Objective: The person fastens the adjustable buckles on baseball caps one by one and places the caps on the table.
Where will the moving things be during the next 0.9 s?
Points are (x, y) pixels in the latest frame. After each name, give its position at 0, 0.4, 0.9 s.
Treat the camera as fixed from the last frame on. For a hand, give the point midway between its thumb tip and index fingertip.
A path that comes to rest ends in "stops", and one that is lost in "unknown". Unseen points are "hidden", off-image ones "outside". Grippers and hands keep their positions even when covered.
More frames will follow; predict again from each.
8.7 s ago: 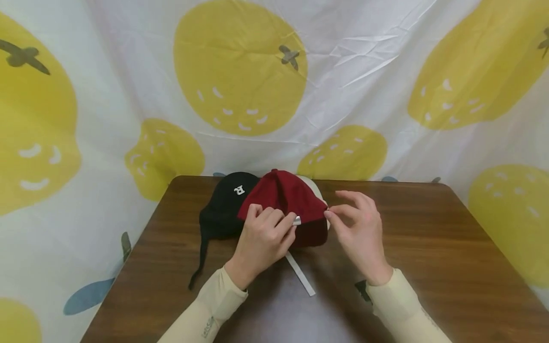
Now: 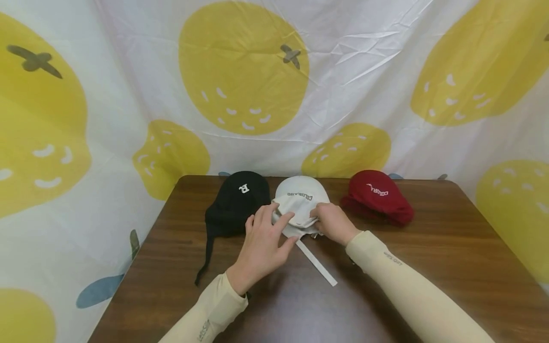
right hand: (318, 222) (316, 216) (316, 200)

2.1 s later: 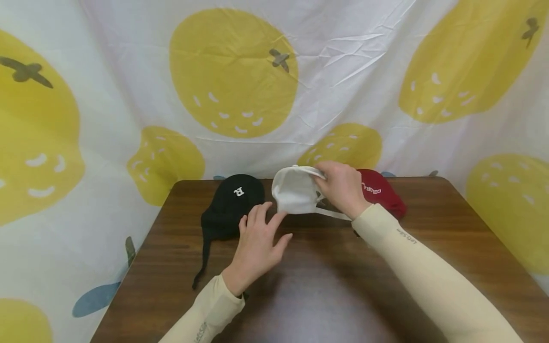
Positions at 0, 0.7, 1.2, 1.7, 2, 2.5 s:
white baseball cap: (298, 190) (302, 185) (303, 196) (301, 213) stops
left hand: (291, 221) (280, 224) (273, 222) (267, 217) (265, 210) (295, 221)
right hand: (316, 176) (322, 164) (327, 174) (319, 191) (318, 191) (313, 194)

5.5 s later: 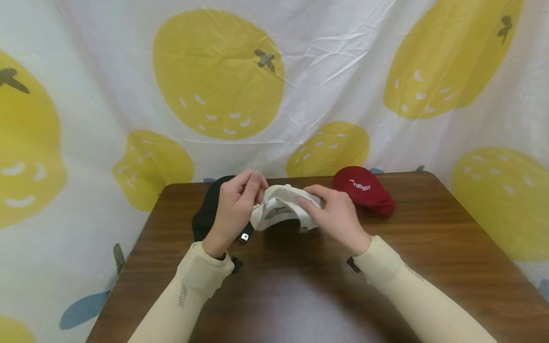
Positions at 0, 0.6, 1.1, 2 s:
white baseball cap: (286, 207) (283, 195) (294, 191) (296, 191)
left hand: (267, 184) (270, 165) (274, 161) (279, 161)
right hand: (302, 195) (295, 197) (290, 210) (309, 198)

